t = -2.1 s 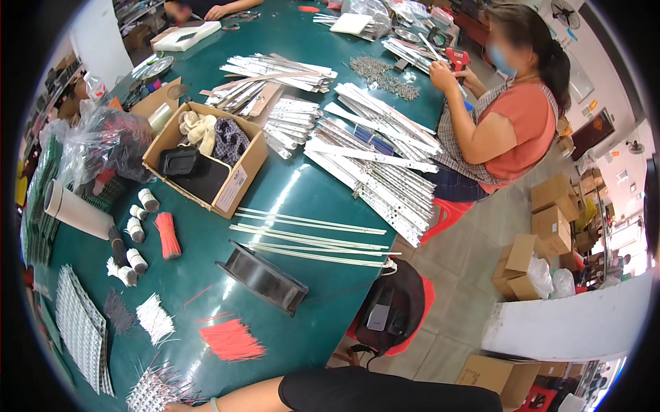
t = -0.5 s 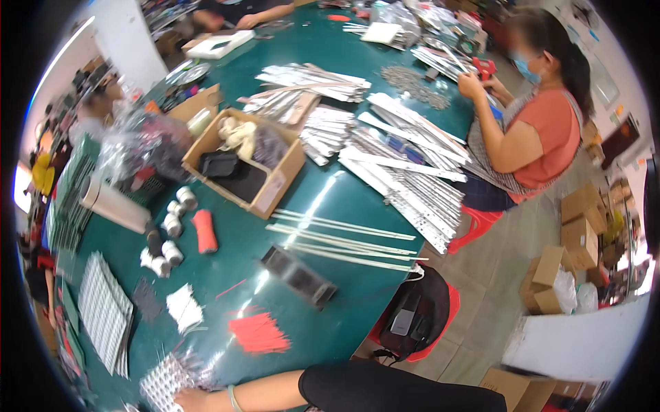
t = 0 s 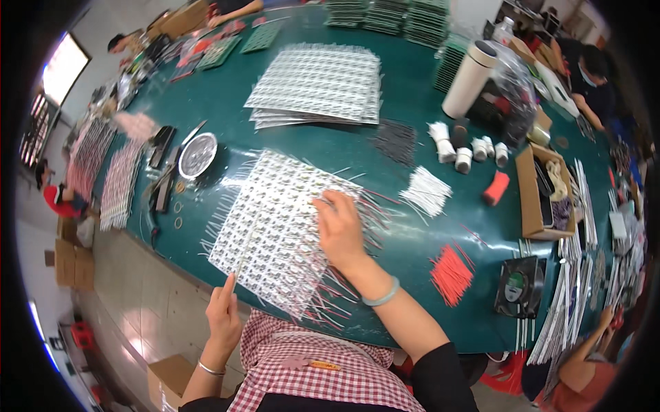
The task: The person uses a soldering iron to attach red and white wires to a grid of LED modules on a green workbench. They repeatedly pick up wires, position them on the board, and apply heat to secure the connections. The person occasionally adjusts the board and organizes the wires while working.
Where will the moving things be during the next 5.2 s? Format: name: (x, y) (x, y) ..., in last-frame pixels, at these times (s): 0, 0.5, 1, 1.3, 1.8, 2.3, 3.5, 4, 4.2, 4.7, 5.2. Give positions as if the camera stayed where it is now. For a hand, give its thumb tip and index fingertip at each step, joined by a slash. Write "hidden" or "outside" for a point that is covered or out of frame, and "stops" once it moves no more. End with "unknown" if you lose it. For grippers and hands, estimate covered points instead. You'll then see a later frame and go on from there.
long thin pale rod: (249, 237) (257, 239) (268, 224) (274, 217) (282, 200) (291, 192) (294, 185) (311, 194) (308, 194) (314, 194) (315, 194)
left hand: (231, 297)/(231, 274) (241, 296)/(243, 273) (252, 285)/(256, 253) (257, 277)/(261, 244) (266, 257)/(272, 225) (273, 242)/(279, 214) (281, 227)/(287, 206) (295, 245)/(301, 211) (293, 243)/(299, 208) (301, 246)/(304, 210) (300, 244)/(309, 210)
right hand: (321, 217)/(315, 203) (333, 217)/(326, 208) (332, 218)/(325, 209) (331, 219)/(325, 209) (330, 220)/(325, 208) (329, 220)/(324, 208) (328, 221)/(324, 209) (332, 220)/(324, 208) (341, 198)/(328, 180) stops

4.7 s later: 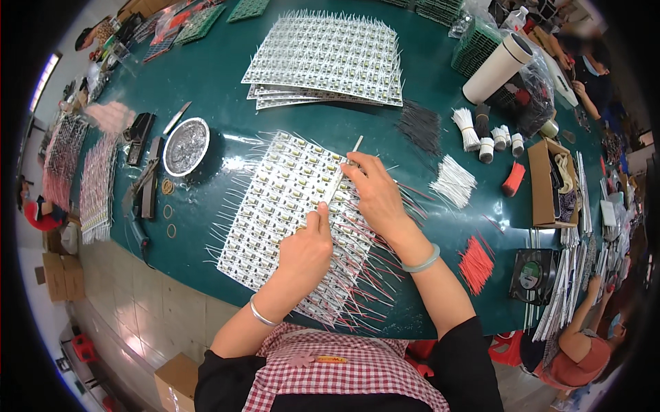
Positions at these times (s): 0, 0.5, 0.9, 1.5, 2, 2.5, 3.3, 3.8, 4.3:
white LED module panel with red and white wires: (302, 224) (302, 224) (304, 224) (314, 232) (321, 231) stops
long thin pale rod: (333, 187) (335, 188) (272, 185) (221, 194) (226, 188) stops
dark green soldering gun: (133, 203) (133, 203) (133, 203) (133, 203) (133, 203) (133, 203) (111, 222) (100, 241) (85, 272)
left hand: (316, 244)/(318, 204) (315, 242)/(323, 203) (263, 236)/(265, 207) (214, 215)/(218, 192) (204, 208)/(203, 187) (134, 212)/(122, 214) (122, 224)/(114, 234) (64, 258)/(66, 249) (63, 234)/(67, 215)
right hand: (359, 187)/(345, 167) (362, 186)/(348, 167) (329, 248)/(331, 213) (353, 258)/(355, 223) (365, 259)/(367, 228) (474, 242)/(483, 226) (477, 251)/(480, 248) (479, 250)/(481, 247) (481, 247)/(482, 244)

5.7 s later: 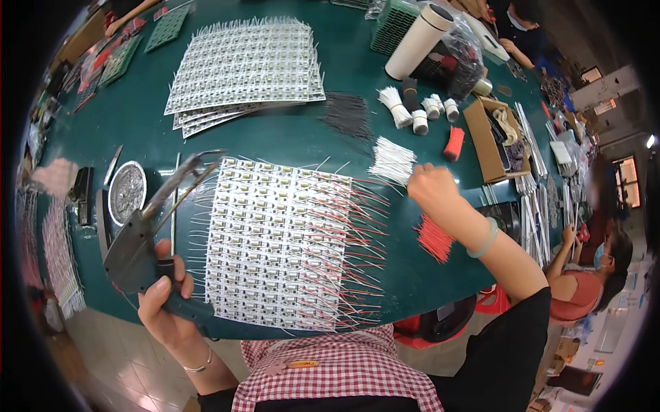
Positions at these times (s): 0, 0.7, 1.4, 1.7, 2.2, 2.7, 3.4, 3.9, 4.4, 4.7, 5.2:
dark green soldering gun: (139, 247) (233, 229) (243, 228) (244, 228) (247, 227) (252, 226) (251, 226) (249, 228) (119, 228) (185, 243) (243, 242)
small bunch of red wires: (415, 185) (289, 160) (285, 155) (285, 155) (283, 158) (284, 158) (285, 158) (285, 158) (287, 158) (287, 161) (284, 167)
left hand: (161, 283)/(152, 241) (253, 259)/(232, 234) (263, 256)/(241, 235) (263, 252)/(248, 236) (263, 250)/(253, 238) (264, 246)/(257, 237) (262, 247)/(256, 241) (263, 250)/(253, 243) (140, 258)/(124, 248) (215, 269)/(191, 248) (261, 265)/(249, 252)
right hand: (423, 193)/(419, 190) (313, 188)/(305, 175) (313, 188)/(305, 174) (313, 189)/(306, 174) (314, 192)/(305, 175) (315, 191)/(305, 175) (313, 191)/(305, 175) (313, 192)/(305, 176) (311, 191)/(304, 176) (314, 194)/(309, 178) (309, 200)/(303, 185)

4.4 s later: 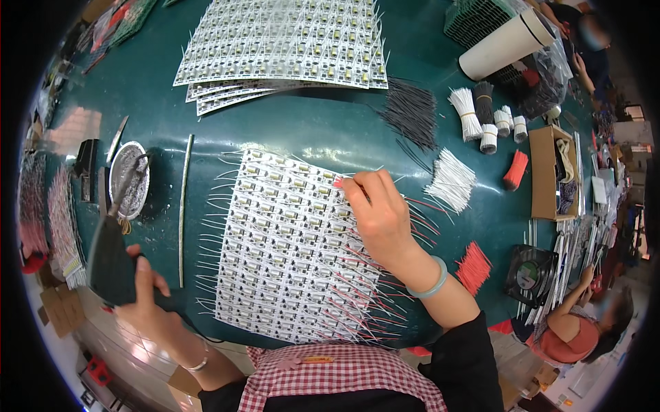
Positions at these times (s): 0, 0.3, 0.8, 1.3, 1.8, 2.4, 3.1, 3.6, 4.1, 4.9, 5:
dark green soldering gun: (113, 249) (196, 270) (265, 265) (264, 263) (269, 263) (276, 261) (274, 261) (146, 297) (171, 282) (270, 279) (271, 279)
small bunch of red wires: (339, 184) (345, 194) (337, 197) (338, 195) (337, 199) (338, 199) (337, 198) (338, 198) (341, 199) (333, 213) (332, 213)
left hand: (144, 263)/(126, 248) (230, 286)/(201, 259) (283, 287)/(271, 271) (284, 286)/(269, 268) (285, 284)/(274, 271) (286, 281)/(278, 275) (286, 283)/(278, 272) (179, 296)/(154, 280) (205, 295)/(178, 271) (283, 299)/(275, 287) (283, 298)/(276, 286)
right hand: (353, 201)/(348, 184) (358, 207)/(356, 190) (349, 212)/(346, 194) (349, 209)/(347, 197) (347, 209)/(347, 200) (350, 211)/(346, 198) (351, 211)/(347, 198) (347, 210)/(348, 200) (357, 213)/(352, 199) (347, 226)/(341, 213) (346, 226)/(340, 212)

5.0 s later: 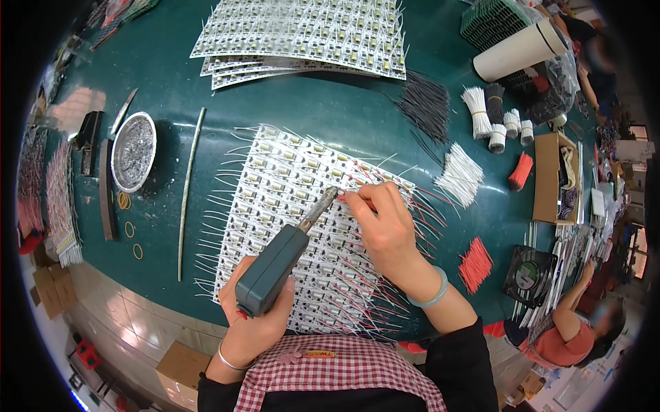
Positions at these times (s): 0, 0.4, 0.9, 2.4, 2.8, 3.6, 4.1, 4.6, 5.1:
dark green soldering gun: (276, 262) (266, 265) (257, 271) (274, 276) (262, 281) (266, 290) (272, 290) (260, 294) (260, 301)
small bunch of red wires: (342, 198) (343, 198) (347, 199) (338, 210) (338, 209) (334, 224) (333, 225) (332, 225) (327, 239)
left hand: (288, 282)/(281, 270) (282, 285)/(275, 272) (280, 291)/(268, 271) (284, 297)/(277, 287) (279, 299)/(271, 286) (279, 310)/(272, 297) (281, 308)/(273, 298) (276, 312)/(270, 299) (275, 320)/(267, 306)
right hand: (356, 212)/(352, 197) (356, 213)/(353, 197) (357, 217)/(356, 199) (350, 226)/(347, 209) (350, 225)/(346, 210) (347, 240)/(341, 223) (347, 240)/(341, 224) (347, 241)/(341, 224) (343, 256)/(335, 238)

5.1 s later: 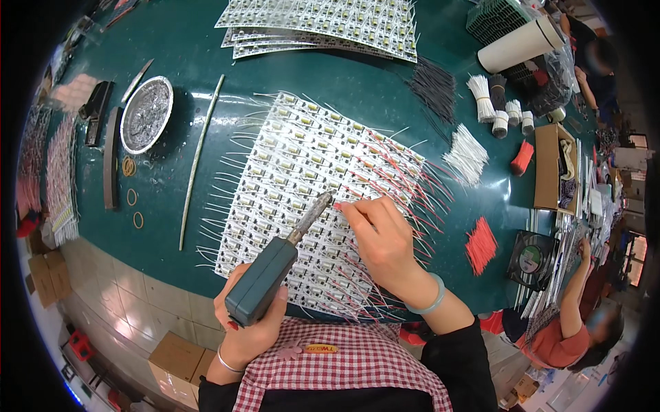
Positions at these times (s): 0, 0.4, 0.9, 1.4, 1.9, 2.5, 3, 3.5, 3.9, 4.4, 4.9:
dark green soldering gun: (266, 272) (269, 273) (271, 273) (273, 272) (260, 277) (261, 283) (267, 284) (272, 282) (263, 286) (268, 285) (274, 284)
small bunch of red wires: (338, 207) (338, 207) (339, 207) (339, 207) (340, 206) (337, 220) stops
left hand: (281, 293)/(273, 277) (281, 296)/(275, 282) (283, 293)/(276, 281) (282, 294)/(276, 283) (276, 298)/(268, 280) (275, 303)/(267, 287) (277, 304)/(272, 292) (280, 304)/(274, 294) (275, 307)/(270, 295) (278, 306)/(272, 292) (281, 303)/(275, 293)
right hand: (354, 226)/(348, 205) (352, 223)/(347, 205) (349, 222)/(346, 206) (349, 222)/(346, 205) (353, 224)/(350, 207) (350, 234)/(344, 218) stops

